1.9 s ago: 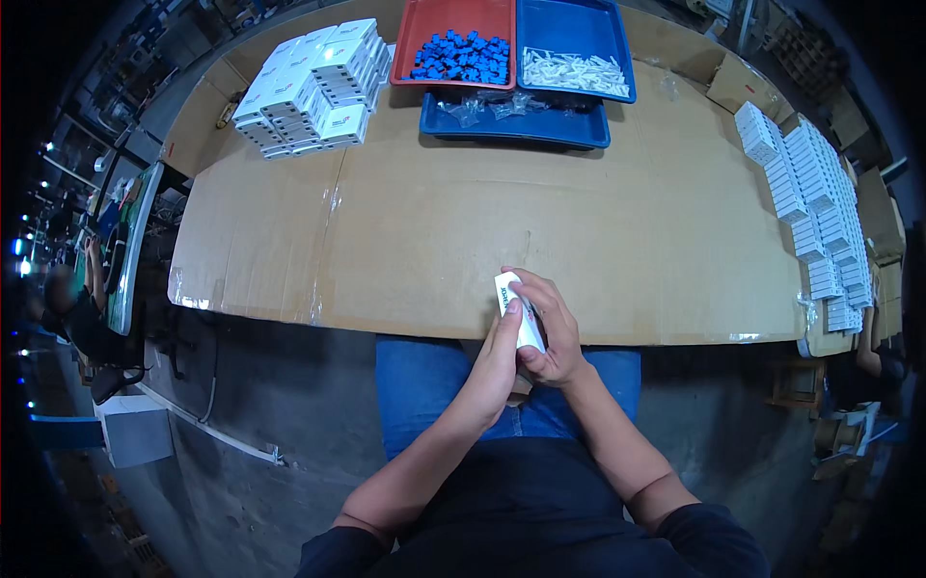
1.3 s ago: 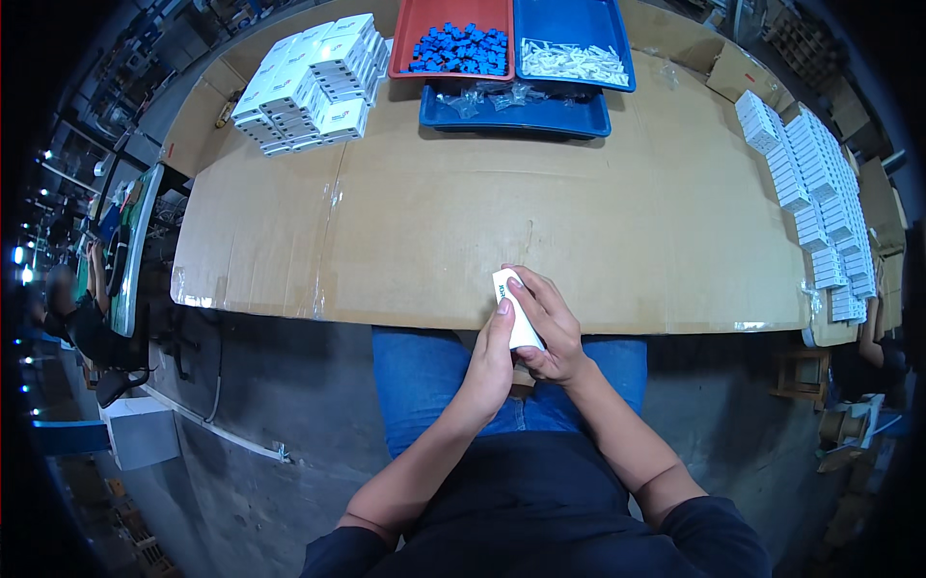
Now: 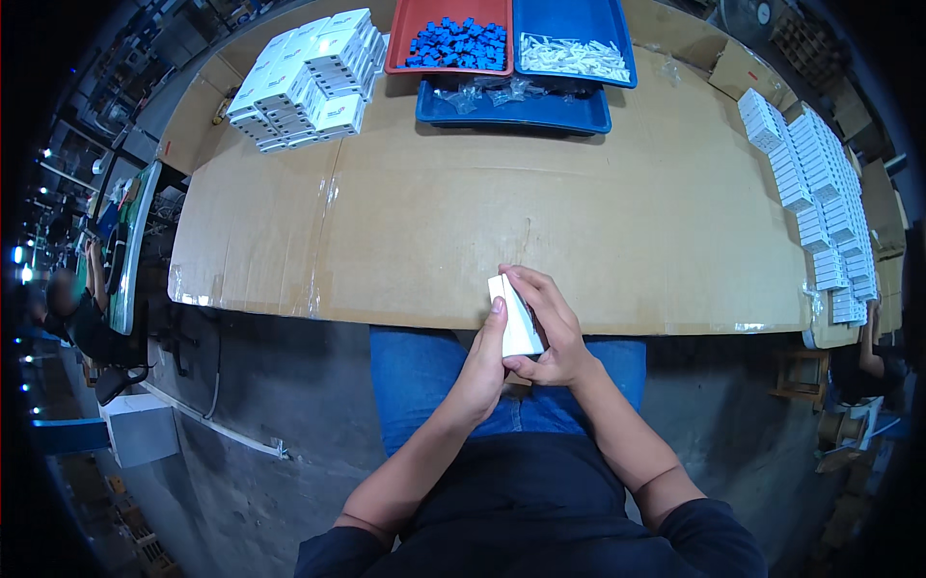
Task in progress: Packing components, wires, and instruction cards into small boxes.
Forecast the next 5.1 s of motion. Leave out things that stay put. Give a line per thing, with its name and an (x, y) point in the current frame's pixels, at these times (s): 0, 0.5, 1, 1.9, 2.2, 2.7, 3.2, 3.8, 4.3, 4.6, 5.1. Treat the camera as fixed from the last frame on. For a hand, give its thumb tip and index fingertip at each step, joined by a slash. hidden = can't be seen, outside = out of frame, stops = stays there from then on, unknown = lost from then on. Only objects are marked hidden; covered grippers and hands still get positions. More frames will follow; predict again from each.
white square plastic box base: (505, 312) (500, 311) (492, 302) (476, 315) (475, 325) (473, 317) (490, 326) (527, 298) (465, 293) (473, 295) (474, 295)
white square plastic box lid: (521, 321) (523, 320) (507, 303) (489, 316) (489, 321) (489, 313) (512, 331) (541, 295) (486, 299) stops
left hand: (493, 300)/(530, 296) (491, 299)/(525, 296) (497, 302)/(489, 268) (485, 347)/(460, 275) (471, 354)/(462, 284) (468, 348)/(460, 277) (469, 297)/(516, 289) (496, 314)/(524, 286) (467, 294)/(469, 274) (474, 295)/(484, 282) (475, 295)/(492, 290)
right hand: (499, 363)/(512, 273) (500, 369)/(512, 282) (530, 311)/(518, 267) (482, 330)/(480, 288) (484, 336)/(481, 294) (492, 329)/(484, 291) (497, 370)/(497, 292) (551, 335)/(539, 265) (501, 334)/(495, 292) (502, 330)/(502, 292) (503, 330)/(500, 297)

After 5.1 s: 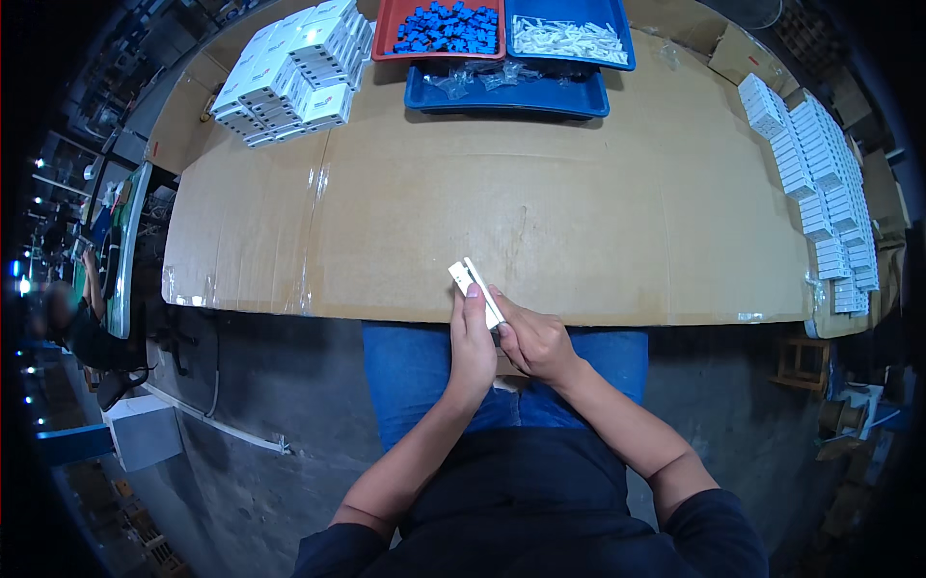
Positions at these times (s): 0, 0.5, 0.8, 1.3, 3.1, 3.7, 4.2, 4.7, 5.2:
white square plastic box base: (469, 288) (478, 289) (493, 293) (473, 280) (467, 329) (474, 318) (498, 329) (499, 331) (467, 290)
white square plastic box lid: (485, 290) (493, 288) (506, 286) (488, 291) (482, 318) (494, 311) (519, 335) (521, 333) (491, 303)
left hand: (469, 288)/(488, 282) (487, 303)/(442, 245) (499, 308)/(465, 243) (457, 301)/(464, 245) (459, 354)/(459, 282) (445, 296)/(485, 268) (481, 298)/(525, 294) (480, 302)/(526, 295) (474, 297)/(469, 265)
right hand: (500, 323)/(495, 289) (513, 300)/(501, 277) (505, 305)/(503, 273) (487, 327)/(495, 282) (476, 339)/(477, 295) (493, 359)/(505, 273) (505, 377)/(507, 296) (511, 374)/(516, 296) (511, 347)/(507, 295)

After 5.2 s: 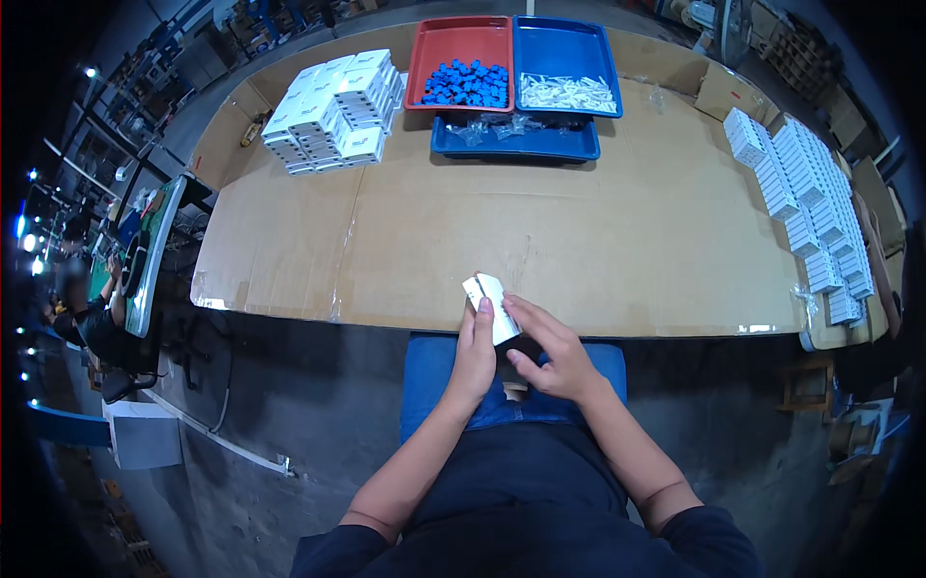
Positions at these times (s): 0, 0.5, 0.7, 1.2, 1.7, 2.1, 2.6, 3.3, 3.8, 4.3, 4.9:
white square plastic box base: (479, 298) (487, 305) (487, 304) (486, 305) (512, 305) (486, 293) (491, 307) (499, 307) (499, 330) (493, 314) (503, 332)
white square plastic box lid: (499, 309) (501, 307) (501, 308) (500, 309) (523, 300) (501, 305) (512, 303) (509, 306) (511, 321) (507, 312) (523, 335)
left hand: (485, 303)/(481, 281) (493, 308)/(503, 301) (490, 307)/(507, 307) (484, 305)/(503, 307) (526, 337)/(495, 267) (473, 306)/(482, 263) (474, 319)/(494, 273) (511, 328)/(483, 269) (493, 350)/(494, 289) (515, 350)/(477, 274) (483, 300)/(530, 305)
right hand: (515, 344)/(512, 299) (514, 340)/(512, 304) (517, 340)/(512, 307) (512, 342)/(512, 309) (523, 313)/(518, 293) (496, 343)/(506, 293) (518, 340)/(520, 300) (502, 320)/(508, 286) (505, 329)/(505, 297) (523, 312)/(509, 297) (506, 373)/(512, 305)

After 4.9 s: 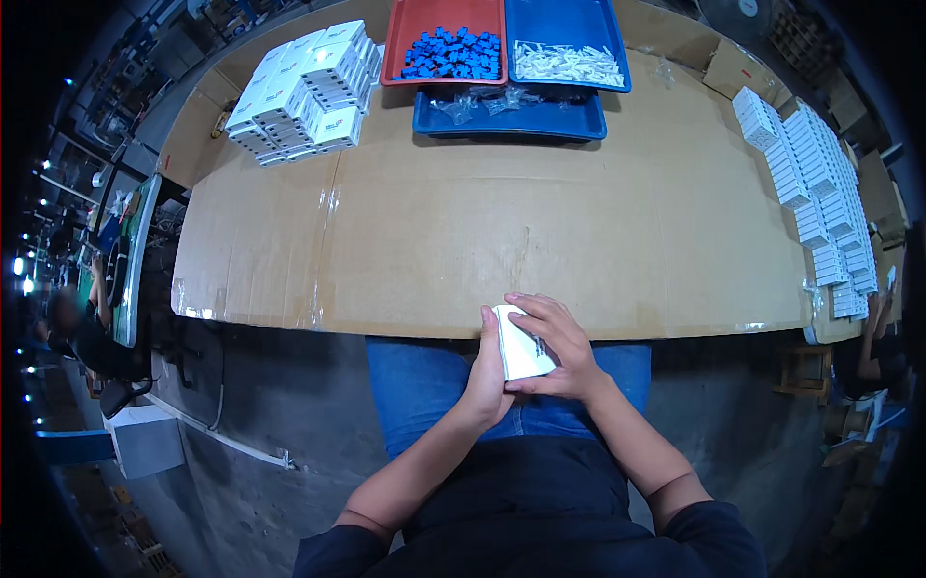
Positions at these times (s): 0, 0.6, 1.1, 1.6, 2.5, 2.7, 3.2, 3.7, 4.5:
white square plastic box base: (502, 344) (500, 312) (475, 306) (489, 313) (487, 300) (486, 302) (479, 309) (498, 330) (488, 318)
white square plastic box lid: (524, 347) (518, 311) (498, 315) (507, 314) (505, 310) (503, 313) (496, 313) (511, 324) (505, 318)
left hand: (478, 309)/(530, 309) (508, 319)/(507, 291) (479, 303)/(501, 302) (485, 303)/(512, 310) (479, 311)/(480, 267) (473, 327)/(476, 267) (478, 337)/(469, 270) (522, 367)/(481, 284) (504, 363)/(472, 278)
right hand: (507, 390)/(511, 315) (543, 328)/(527, 283) (511, 347)/(510, 309) (523, 344)/(519, 313) (503, 341)/(509, 301) (501, 348)/(509, 306) (507, 343)/(507, 304) (501, 334)/(502, 299) (506, 326)/(497, 298)

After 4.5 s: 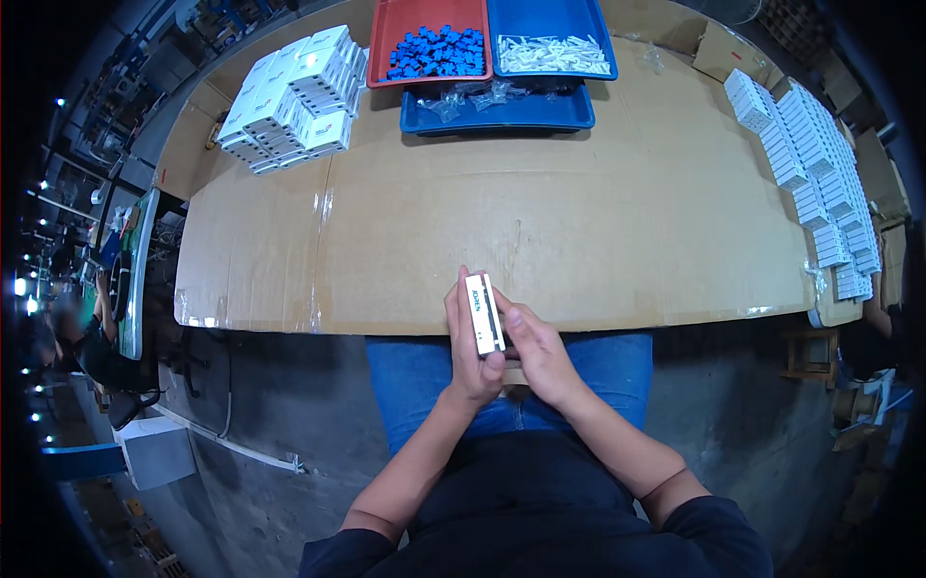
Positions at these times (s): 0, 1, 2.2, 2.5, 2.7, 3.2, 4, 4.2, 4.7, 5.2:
white square plastic box base: (480, 312) (508, 331) (477, 229) stops
white square plastic box lid: (495, 311) (544, 296) (543, 210) stops
small clear plastic bag: hidden hidden hidden hidden hidden (461, 91) (467, 253) (491, 272) (487, 272) (491, 278)
left hand: (496, 356)/(463, 273) (463, 297)/(523, 298) (484, 256)/(449, 214) (483, 257)/(447, 215) (482, 252)/(450, 216) (481, 247)/(449, 214) (442, 254)/(466, 237) (469, 265)/(494, 253) (460, 265)/(481, 257) (499, 302)/(480, 248)
right hand: (499, 319)/(491, 292) (559, 320)/(543, 258) (539, 223)/(542, 218) (472, 145)/(474, 134) (428, 127)/(441, 122) (465, 95)/(470, 97) (536, 256)/(536, 239) (508, 270)/(496, 270) (501, 271)/(485, 279) (513, 278)/(500, 294)

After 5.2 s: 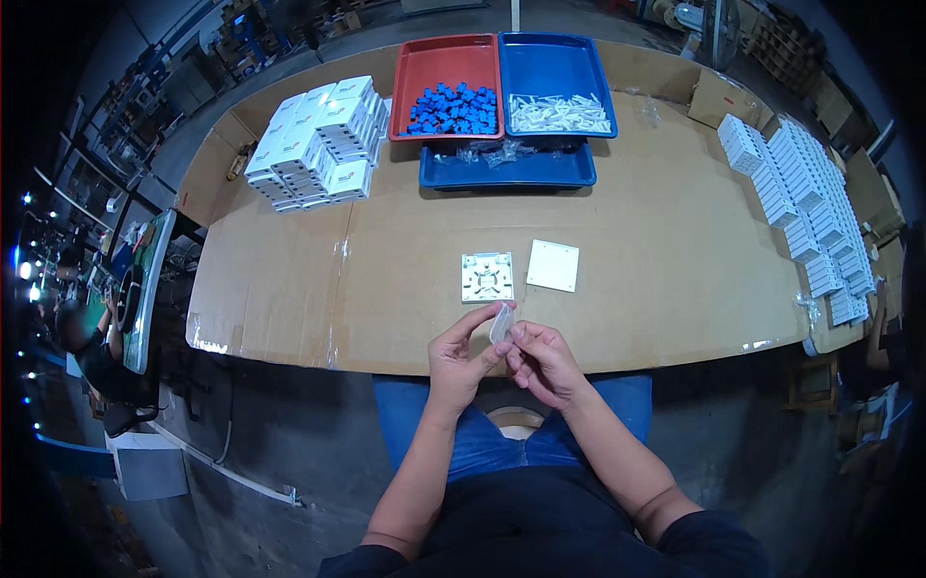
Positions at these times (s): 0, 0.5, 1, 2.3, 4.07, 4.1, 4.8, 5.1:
small clear plastic bag: (502, 325) (500, 333) (508, 337) (508, 363) (478, 339) (476, 341) (485, 352) (488, 352)
left hand: (509, 347)/(493, 298) (513, 351)/(500, 314) (521, 356)/(513, 319) (503, 339)/(526, 357) (466, 318)/(499, 320) (463, 318)/(496, 320) (468, 323)/(508, 335) (471, 327)/(513, 337)
right hand: (521, 325)/(509, 340) (516, 330)/(502, 345) (525, 343)/(519, 338) (513, 334)/(489, 347) (552, 236)/(543, 245) (557, 222)/(548, 231) (546, 108)/(538, 108) (540, 117)/(534, 116)

